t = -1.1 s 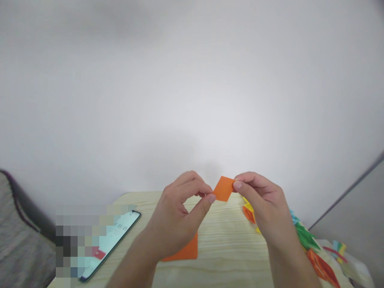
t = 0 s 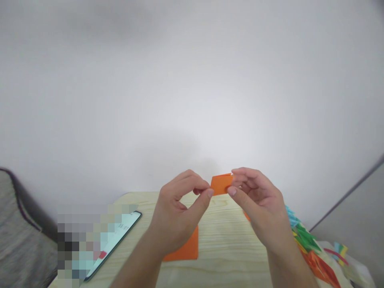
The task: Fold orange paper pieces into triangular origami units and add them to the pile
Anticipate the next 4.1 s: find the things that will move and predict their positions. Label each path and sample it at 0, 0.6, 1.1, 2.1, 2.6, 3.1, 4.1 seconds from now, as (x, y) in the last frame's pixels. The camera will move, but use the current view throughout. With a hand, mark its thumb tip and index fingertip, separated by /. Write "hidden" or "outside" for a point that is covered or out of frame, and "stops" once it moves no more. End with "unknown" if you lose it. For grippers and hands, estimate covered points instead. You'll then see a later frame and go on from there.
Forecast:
folded orange paper: (221, 184) (223, 184) (218, 202) outside outside stops
left hand: (208, 192)/(210, 200) (210, 191)/(212, 195) (195, 219)/(199, 207) outside outside outside outside
right hand: (231, 188)/(233, 175) (231, 191)/(229, 186) (222, 214)/(213, 214) outside outside outside outside

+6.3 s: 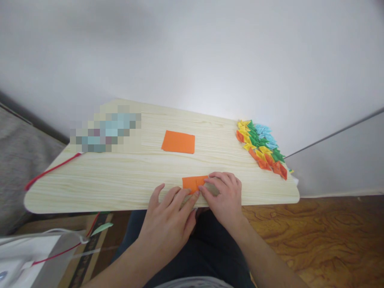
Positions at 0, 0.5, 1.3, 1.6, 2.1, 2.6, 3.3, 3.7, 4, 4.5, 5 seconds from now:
folded orange paper: (195, 184) (194, 185) (195, 188) (196, 186) (197, 185) (197, 184) (196, 184) (196, 185) (193, 189) (195, 198) (204, 160)
left hand: (195, 209)/(202, 193) (196, 211)/(202, 196) (186, 198)/(196, 195) (191, 193)/(194, 194) (193, 187)/(192, 189) (193, 188)/(192, 187) (190, 185)/(192, 188) (186, 187)/(190, 188) (184, 204)/(191, 194) (182, 206)/(191, 205) (196, 165)/(198, 169)
right hand: (203, 186)/(205, 182) (202, 186)/(204, 180) (202, 189)/(199, 188) (202, 190)/(200, 188) (201, 190)/(200, 191) (199, 191)/(200, 189) (199, 192)/(196, 187) (200, 193)/(196, 186) (193, 214)/(194, 192) (202, 205)/(194, 202) (212, 163)/(206, 158)

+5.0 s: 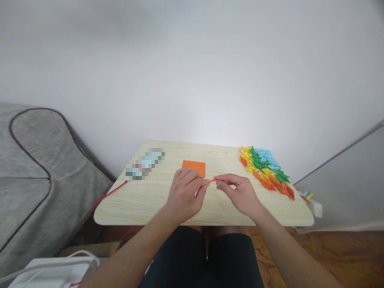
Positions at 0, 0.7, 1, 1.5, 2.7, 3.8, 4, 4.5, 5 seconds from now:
folded orange paper: (212, 181) (213, 141) (214, 130) (216, 127) (216, 125) (215, 116) (214, 117) (214, 121) (216, 121)
left hand: (207, 185)/(208, 187) (213, 125)/(214, 132) (212, 124)/(217, 121) (213, 130)/(214, 122) (211, 130)/(212, 124) (210, 123)/(210, 120) stops
right hand: (218, 183)/(214, 179) (220, 137)/(216, 139) (220, 127)/(216, 127) (218, 123)/(218, 122) (216, 119)/(215, 119) (218, 122)/(216, 119) (218, 122)/(219, 121) (217, 126)/(221, 128) (220, 123)/(223, 114)

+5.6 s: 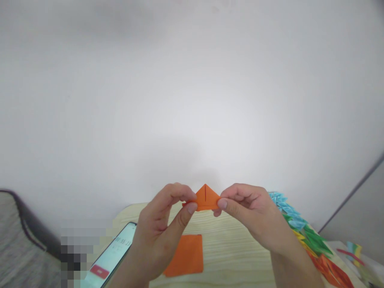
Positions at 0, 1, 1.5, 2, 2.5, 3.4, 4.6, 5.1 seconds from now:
folded orange paper: (206, 198) (211, 196) (213, 195) (218, 193) (209, 205) (206, 194) (207, 195) (208, 196)
left hand: (193, 206)/(193, 200) (195, 200)/(196, 204) (202, 203)/(204, 211) (207, 206)/(203, 208) (205, 207)/(210, 207) (203, 208)/(199, 204) (201, 202)/(193, 207) (202, 202)/(194, 200)
right hand: (218, 200)/(217, 210) (223, 196)/(223, 204) (215, 200)/(214, 206) (218, 196)/(217, 199) (213, 208)/(209, 209) (214, 206)/(214, 200) (216, 201)/(225, 206) (218, 200)/(223, 195)

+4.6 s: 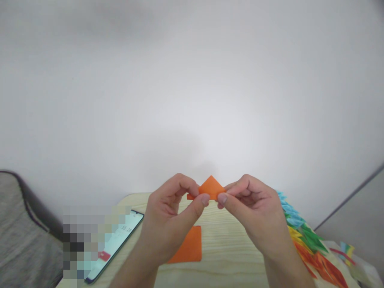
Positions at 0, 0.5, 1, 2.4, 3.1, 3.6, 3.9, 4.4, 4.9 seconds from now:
folded orange paper: (212, 189) (213, 190) (214, 189) (215, 185) (222, 185) (218, 186) (218, 189) (210, 200) (210, 200)
left hand: (206, 195)/(198, 200) (207, 195)/(198, 193) (207, 196)/(203, 184) (206, 193)/(204, 208) (210, 194)/(211, 204) (209, 193)/(208, 204) (210, 197)/(208, 205) (206, 190)/(208, 189) (205, 188)/(207, 189)
right hand: (221, 195)/(230, 201) (224, 195)/(229, 190) (225, 193)/(229, 184) (225, 190)/(225, 197) (220, 192)/(219, 198) (218, 197)/(218, 199) (219, 198)/(219, 201) (213, 207)/(211, 202) (213, 209)/(212, 201)

